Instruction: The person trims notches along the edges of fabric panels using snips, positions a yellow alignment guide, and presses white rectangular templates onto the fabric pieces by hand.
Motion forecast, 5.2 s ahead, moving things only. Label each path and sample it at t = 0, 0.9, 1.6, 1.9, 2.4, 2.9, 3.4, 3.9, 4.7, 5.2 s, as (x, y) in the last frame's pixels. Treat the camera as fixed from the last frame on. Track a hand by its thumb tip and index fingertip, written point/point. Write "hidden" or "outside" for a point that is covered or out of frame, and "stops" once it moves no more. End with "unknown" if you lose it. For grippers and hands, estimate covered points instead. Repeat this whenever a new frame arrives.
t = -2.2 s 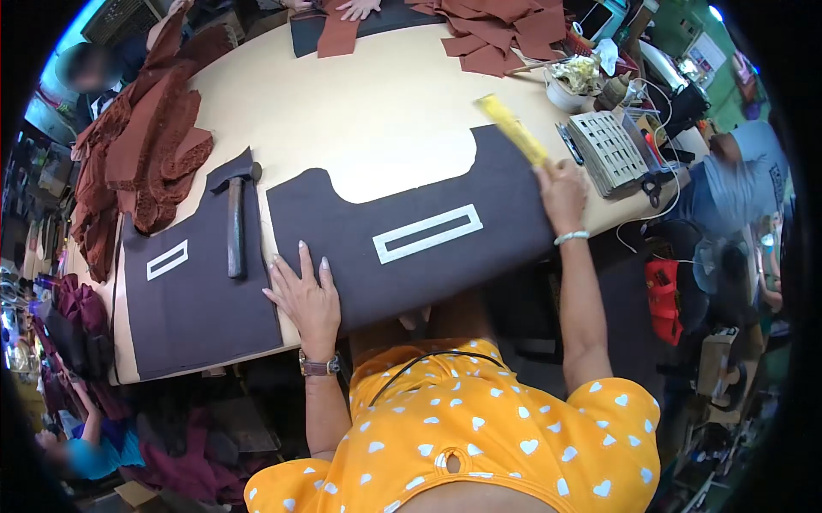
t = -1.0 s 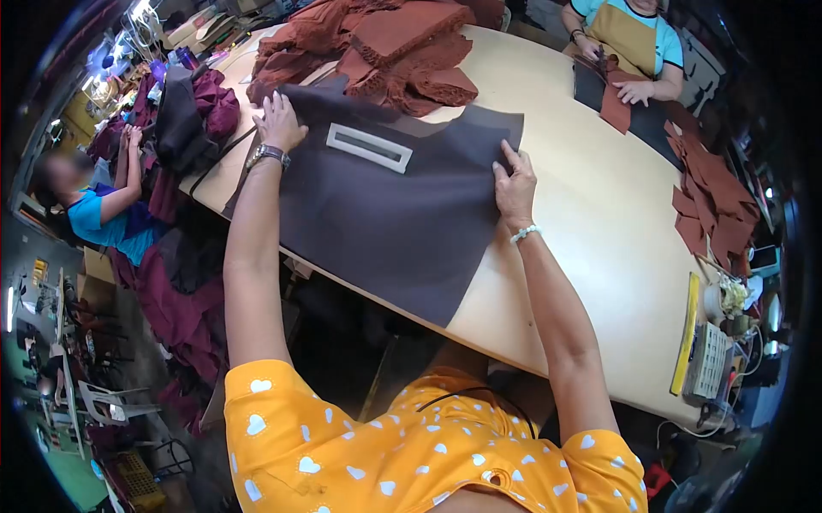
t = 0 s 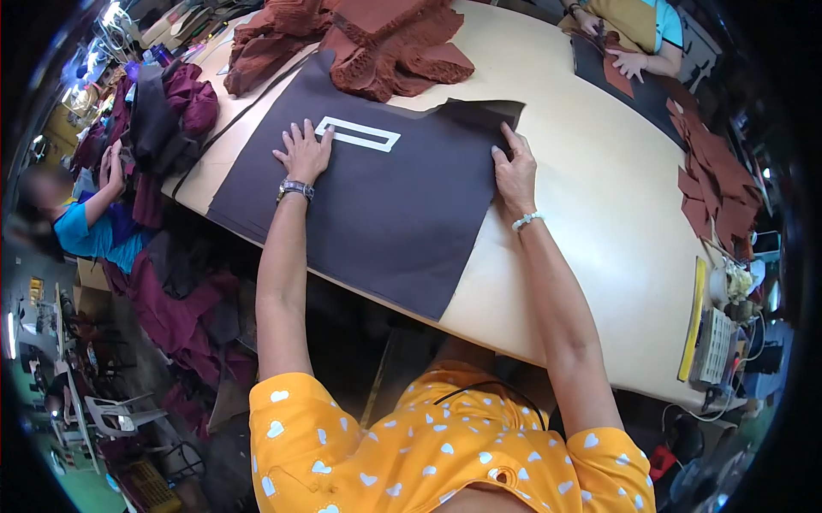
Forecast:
dark fabric panel with white rectangle: (366, 205) (376, 209) (367, 191) (375, 194) (360, 184) (352, 176) stops
hammer: hidden (516, 177) (414, 210) (452, 177) stops
left hand: (331, 129)/(304, 119) (423, 158)/(394, 121) (427, 161)/(394, 122) (423, 152)/(393, 122) (406, 146)/(388, 118) (397, 145)/(388, 120) (393, 147)/(391, 125) unknown
right hand: (496, 147)/(503, 124) (555, 163)/(556, 149) (464, 170)/(458, 155) (500, 157)/(497, 139) (631, 398)/(645, 393) (623, 431)/(629, 431) (626, 434)/(629, 433) stops

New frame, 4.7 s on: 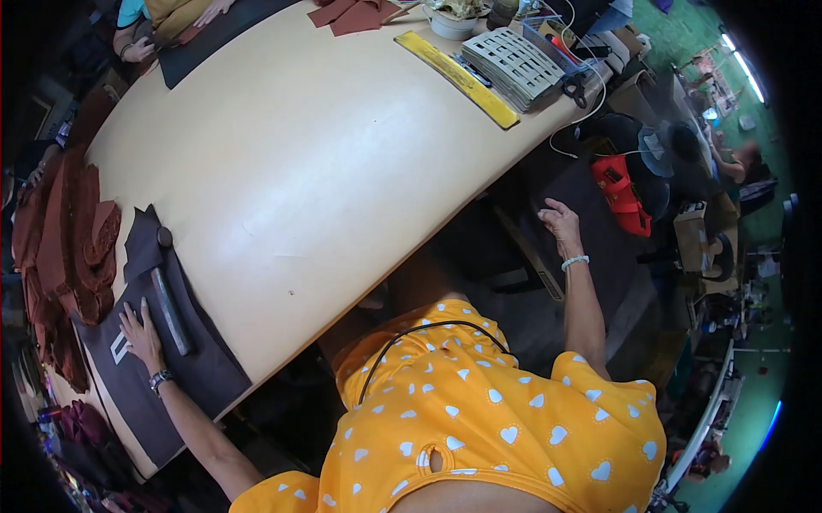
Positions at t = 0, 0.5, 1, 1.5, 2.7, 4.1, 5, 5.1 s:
plain dark fabric panel: hidden (585, 252) (588, 245) (536, 207) (334, 231) (254, 326) (231, 346) (229, 349)
right hand: (541, 214)/(546, 200) (544, 207)/(542, 206) (565, 206)/(562, 203) (534, 168)/(527, 164) (456, 100)/(469, 102) (190, 250)/(192, 229) (174, 282)/(186, 264) (172, 286)/(181, 267)

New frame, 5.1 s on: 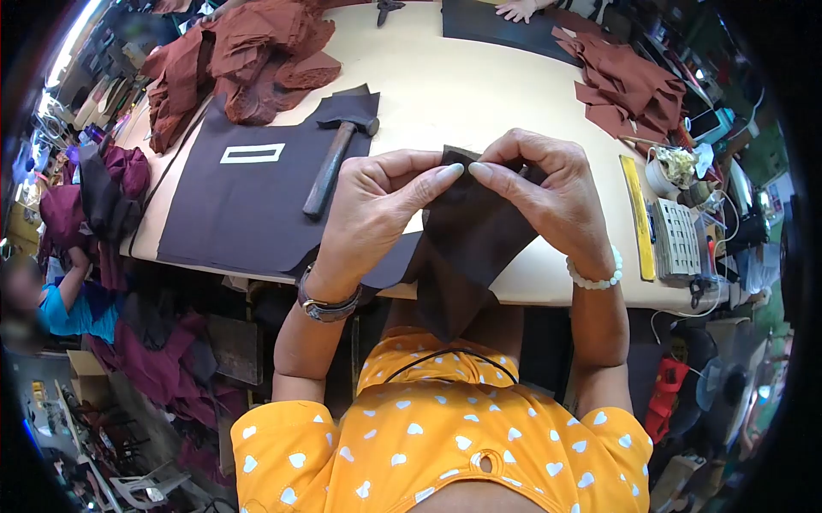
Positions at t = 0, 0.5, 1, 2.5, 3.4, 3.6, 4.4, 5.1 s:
plain dark fabric panel: (460, 244) (451, 248) (434, 239) (477, 218) (533, 33) (508, 102) (485, 190) (489, 190)
left hand: (448, 175)/(456, 157) (440, 185)/(447, 169) (407, 155)/(415, 150) (412, 81)/(424, 81) outside (427, 117)/(430, 120) (408, 249)/(408, 238) (534, 313)/(539, 272)
right hand: (480, 172)/(485, 168) (474, 172)/(477, 171) (492, 202)/(505, 198) (617, 210)/(617, 183) (647, 72)/(648, 61) (579, 192)/(579, 188) (539, 293)/(542, 278) (550, 294)/(550, 261)

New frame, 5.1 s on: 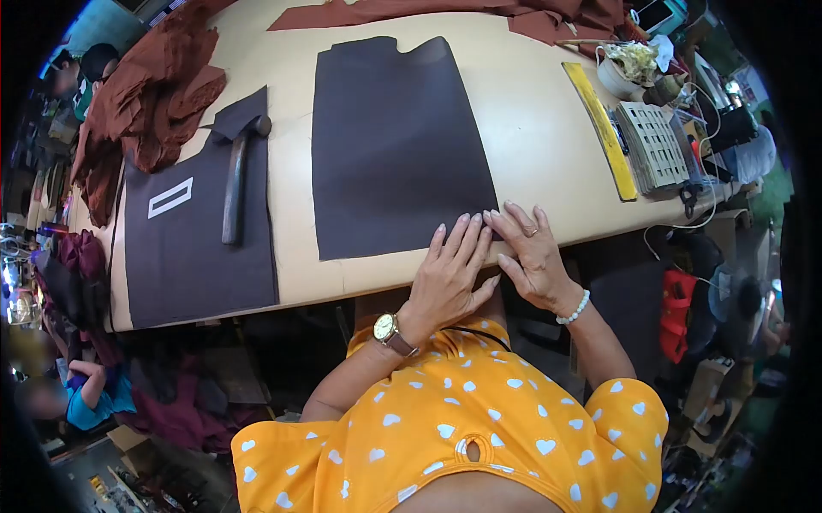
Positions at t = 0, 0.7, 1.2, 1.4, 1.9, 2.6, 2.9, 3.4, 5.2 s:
plain dark fabric panel: (398, 151) (401, 153) (401, 156) (407, 194) (432, 204) (418, 203) (414, 205) (415, 219) (390, 222)
black thread snips: (616, 131) (616, 131) (616, 131) (616, 131) (616, 131) (611, 125) (609, 122) (605, 117) (470, 169)
left hand: (494, 276)/(486, 229) (494, 276)/(487, 230) (497, 282)/(490, 235) (503, 314)/(499, 263) (467, 130)/(465, 125) (462, 111)/(448, 94) (462, 117)/(450, 107) (456, 124)/(450, 125) (445, 164)/(451, 165)
right hand: (506, 252)/(496, 214) (481, 112)/(468, 83) (464, 88)/(464, 56) (472, 117)/(473, 80) (525, 108)/(542, 81) (613, 116)/(611, 119) (611, 109)/(612, 108) (610, 123)/(612, 119) (473, 166)/(474, 136)

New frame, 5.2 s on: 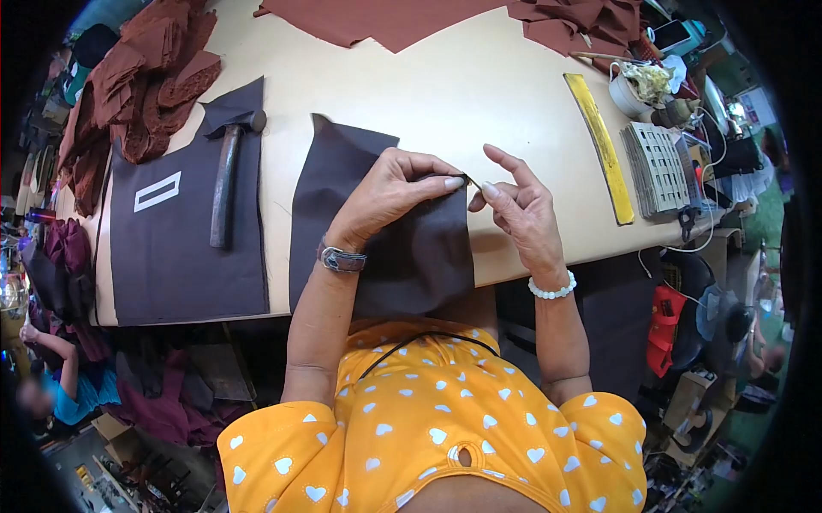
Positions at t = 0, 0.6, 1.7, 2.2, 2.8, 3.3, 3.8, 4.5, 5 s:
yellow alignment guide strip: (602, 147) (602, 147) (602, 147) (602, 147) (602, 147) (602, 147) (606, 150) (550, 102) (431, 189)
plain dark fabric panel: (392, 241) (391, 243) (421, 198) (428, 197) (425, 225) (428, 221) (441, 218) (429, 220) (430, 230)
black thread snips: (479, 187) (477, 188) (596, 168) stops
left hand: (456, 183)/(461, 183) (455, 184)/(461, 181) (340, 232)/(330, 230) (364, 240)/(337, 211) (295, 254)/(282, 217) (289, 256)/(264, 224) (390, 259)/(360, 216) (388, 263)/(346, 222) (356, 268)/(319, 239)
right hand: (485, 187)/(486, 152) (484, 188)/(484, 151) (498, 185)/(525, 145) (378, 229)/(388, 204) (530, 202)/(528, 183) (586, 199)/(607, 168) (617, 210)/(632, 208) (678, 193)/(684, 176) (549, 194)/(565, 178)

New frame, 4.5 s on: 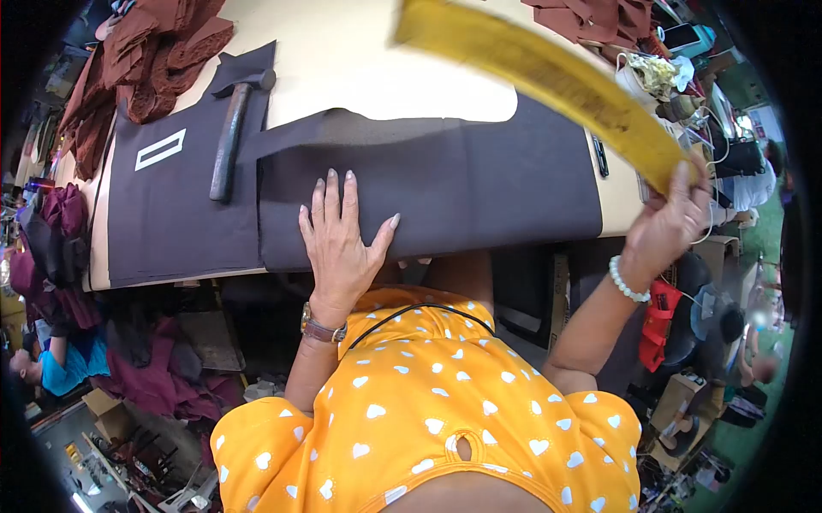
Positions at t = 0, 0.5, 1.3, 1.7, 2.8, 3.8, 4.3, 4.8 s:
yellow alignment guide strip: (555, 71) (435, 151) (421, 142) (420, 143) (420, 142) (439, 142) stops
left hand: (388, 219)/(349, 175) (356, 221)/(321, 190) (352, 196)/(326, 167) (351, 195)/(325, 167) (353, 197)/(331, 174) (367, 182)/(361, 156) stops
right hand: (678, 165)/(684, 151) (552, 164)/(568, 150) (545, 161)/(547, 141) (548, 160)/(552, 141) (530, 164)/(528, 152) (661, 177)/(670, 182) (667, 190)/(673, 192) (652, 128)/(655, 128)

